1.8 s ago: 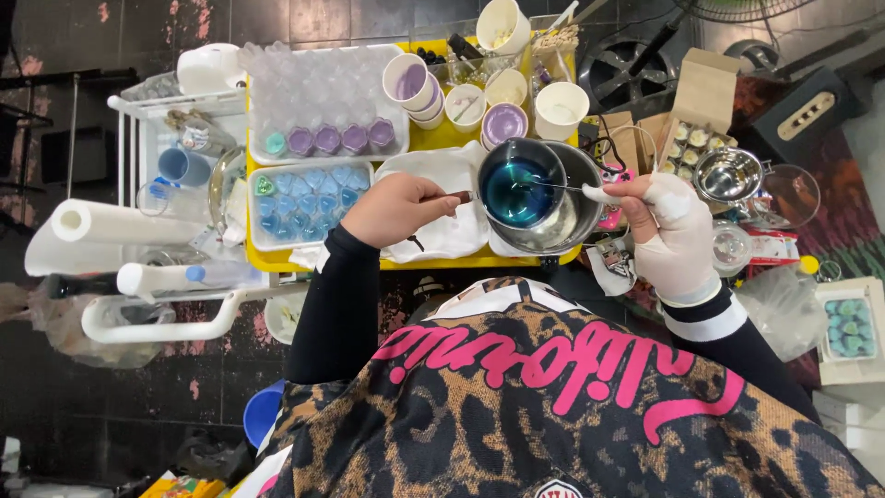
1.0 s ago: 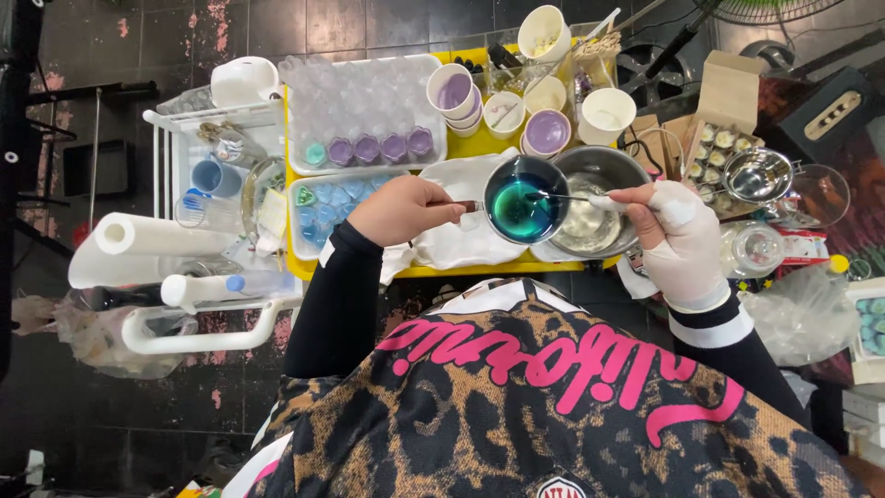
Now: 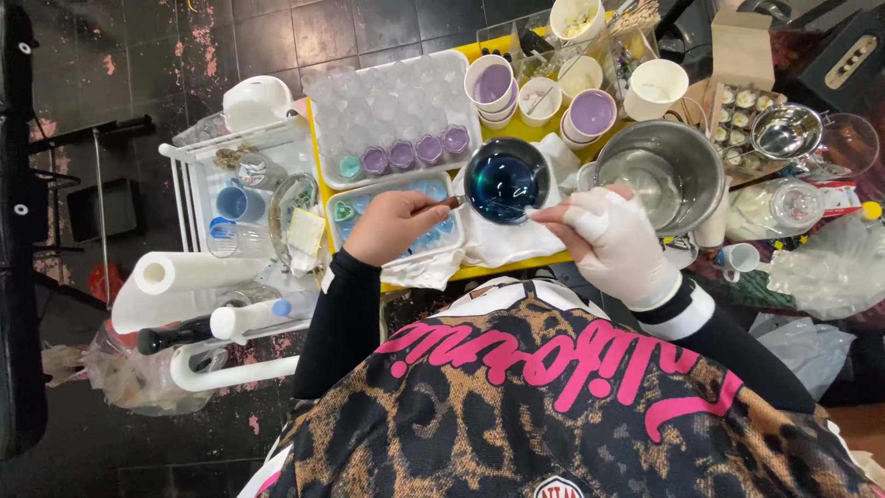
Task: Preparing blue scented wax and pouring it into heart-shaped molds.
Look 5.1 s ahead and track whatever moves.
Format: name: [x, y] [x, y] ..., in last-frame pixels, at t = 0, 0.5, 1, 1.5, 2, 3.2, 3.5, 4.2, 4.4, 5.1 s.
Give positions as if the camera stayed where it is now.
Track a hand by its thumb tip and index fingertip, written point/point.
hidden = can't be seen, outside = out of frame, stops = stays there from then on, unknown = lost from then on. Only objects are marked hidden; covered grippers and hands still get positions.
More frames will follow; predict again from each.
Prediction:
small steel saucepan with wooden handle: [507, 181] [509, 189] [507, 187] [512, 187] [516, 203] [513, 170] [514, 167] stops
thin metal stirrer with white wrapped handle: [523, 209] [535, 216] [530, 216] [545, 204] [554, 202] [555, 180] [552, 180] [552, 184] [555, 186] [561, 189]
left hand: [442, 213]/[439, 214] [447, 218]/[443, 219] [447, 216]/[442, 216] [452, 217]/[448, 217] [454, 234]/[451, 233] [463, 208]/[460, 209] [465, 203]/[461, 206] [468, 204]/[464, 201] stops
right hand: [551, 227]/[540, 217] [554, 224]/[551, 221] [548, 228]/[544, 224] [565, 215]/[561, 209] [573, 234]/[566, 222] [582, 210]/[578, 192] [572, 211]/[571, 190] [568, 218]/[571, 193] stops

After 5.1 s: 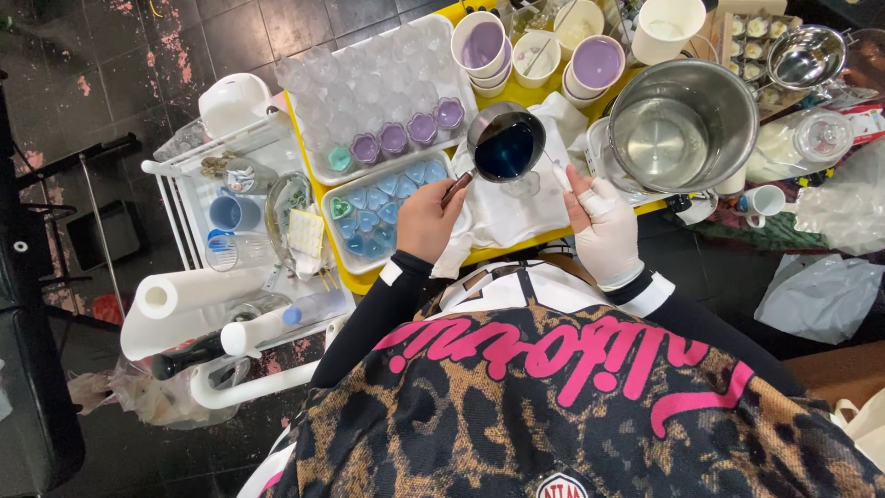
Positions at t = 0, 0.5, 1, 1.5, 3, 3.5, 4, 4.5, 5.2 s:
small steel saucepan with wooden handle: [506, 142] [507, 142] [508, 140] [511, 140] [516, 137] [515, 136] [504, 138] [502, 132] [602, 118]
thin metal stirrer with white wrapped handle: [553, 163] [556, 164] [555, 165] [556, 165] [556, 166] [557, 166] [554, 167] [543, 159] [668, 135]
left hand: [463, 193]/[458, 185] [464, 194]/[459, 185] [465, 194]/[459, 187] [466, 195]/[460, 184] [467, 194]/[461, 183] [466, 194]/[459, 181] [460, 186]/[456, 182] [456, 180]/[453, 182] [516, 168]/[524, 175]
right hand: [565, 194]/[567, 170] [564, 197]/[566, 168] [565, 198]/[567, 171] [564, 200]/[568, 170] [564, 203]/[568, 173] [567, 202]/[569, 173] [562, 199]/[563, 171] [561, 198]/[562, 172] [718, 188]/[712, 174]

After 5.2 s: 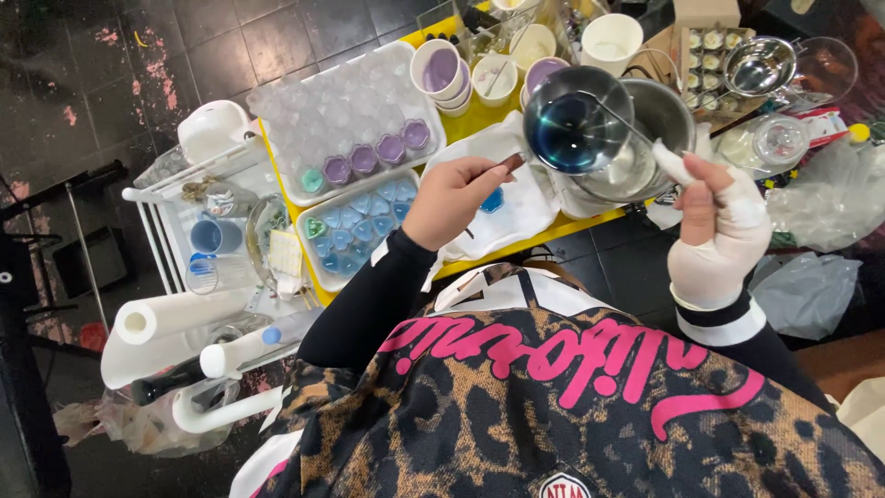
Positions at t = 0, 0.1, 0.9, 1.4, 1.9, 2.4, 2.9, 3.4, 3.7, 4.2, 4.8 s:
small steel saucepan with wooden handle: [578, 120] [594, 122] [586, 150] [590, 148] [604, 138] stops
thin metal stirrer with white wrapped handle: [642, 136] [650, 133] [624, 142] [626, 144] [639, 141] [645, 148] [649, 149] [649, 152] [644, 150] [641, 154] [638, 155]
small clear faceted mold cup: hidden hidden hidden hidden hidden hidden hidden hidden [386, 143] [468, 232] [478, 236]
left hand: [500, 172]/[508, 179] [512, 170]/[518, 177] [516, 182]/[518, 191] [517, 171]/[511, 179] [414, 136]/[407, 134] [378, 116]/[381, 112] [392, 118]/[401, 118] [385, 108]/[387, 108] [376, 129]/[377, 129] [460, 226]/[455, 219] [476, 228]/[455, 208]
right hand: [691, 184]/[685, 170] [703, 182]/[696, 168] [671, 176]/[665, 158] [674, 171]/[668, 157] [687, 167]/[681, 151] [697, 177]/[691, 162] [699, 178]/[694, 161] [698, 178]/[694, 164] [696, 176]/[689, 162] [689, 180]/[684, 166] [686, 181]/[680, 166]

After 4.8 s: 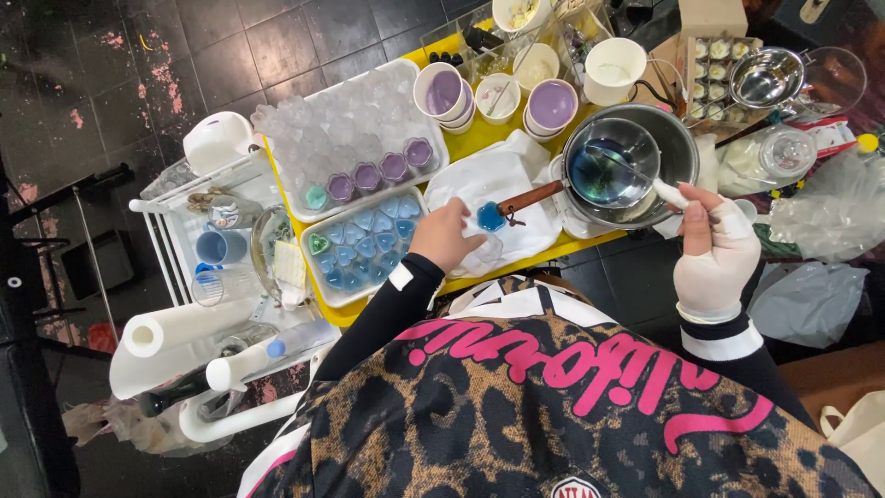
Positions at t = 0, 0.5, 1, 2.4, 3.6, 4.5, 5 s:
small clear faceted mold cup: [489, 216] [494, 219] [495, 218] [409, 158] [399, 134] stops
left hand: [482, 243]/[461, 223] [500, 231]/[485, 199] [493, 221]/[486, 197] [419, 174]/[388, 118] [406, 151]/[372, 99] [407, 153]/[375, 105] [410, 156]/[377, 109]

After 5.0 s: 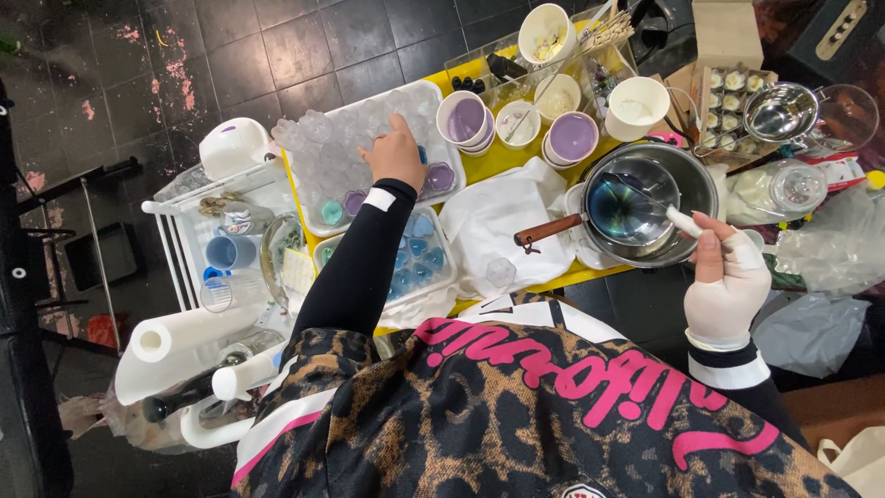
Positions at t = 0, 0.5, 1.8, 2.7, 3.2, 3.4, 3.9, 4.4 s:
small steel saucepan with wooden handle: [632, 199] [632, 199] [632, 199] [632, 199] [632, 199] [628, 196] [606, 218] [598, 234]
thin metal stirrer with white wrapped handle: [658, 205] [657, 205] [640, 207] [642, 208] [640, 216] [647, 206] [625, 195] [602, 209]
small clear faceted mold cup: [419, 154] [419, 156] [414, 171] stops
left hand: [423, 168]/[394, 121] [406, 153]/[397, 124] [476, 238]/[489, 188] [474, 222]/[479, 184] [497, 188]/[506, 192] [538, 204]/[528, 211] [524, 233]/[518, 241] [514, 242]/[509, 248]
right hand: [705, 233]/[700, 217] [705, 234]/[700, 218] [684, 231]/[677, 217] [687, 233]/[679, 218] [679, 223]/[672, 225] [680, 215]/[673, 209] [671, 197]/[661, 192] [651, 204]/[639, 199]

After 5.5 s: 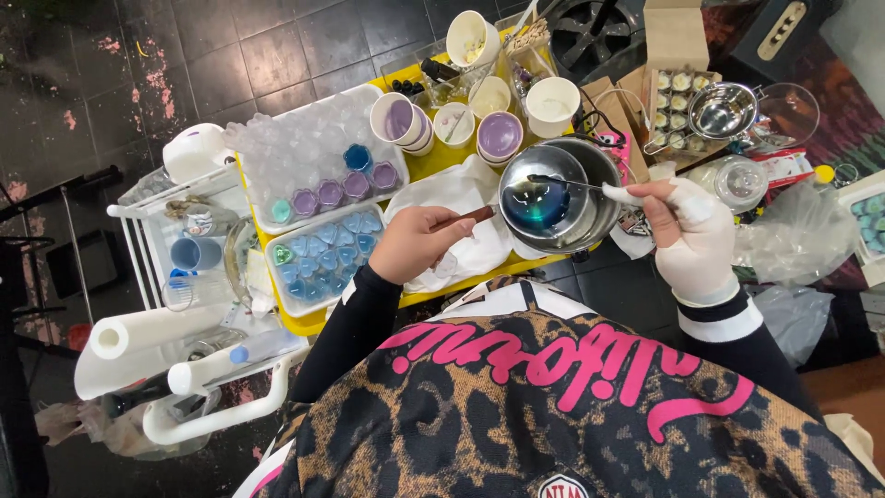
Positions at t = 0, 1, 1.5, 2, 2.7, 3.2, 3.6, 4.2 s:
small steel saucepan with wooden handle: [542, 191] [495, 171] [484, 178] [478, 182] [477, 195] [456, 203] [442, 205] [434, 206]
thin metal stirrer with white wrapped handle: [586, 185] [553, 183] [516, 211] [530, 188] [523, 196] [496, 210] [475, 215] [470, 217]
left hand: [469, 227]/[469, 235] [426, 212]/[432, 222] [421, 225]/[423, 228] [419, 235]/[422, 232] [426, 243]/[427, 237] [412, 256]/[410, 250] [404, 260]/[401, 250] [397, 262]/[390, 248]
right hand: [644, 198]/[634, 190] [589, 199]/[581, 185] [542, 231]/[531, 216] [555, 216]/[545, 200] [545, 219]/[536, 201] [519, 239]/[505, 216] [502, 246]/[484, 224] [496, 249]/[473, 225]

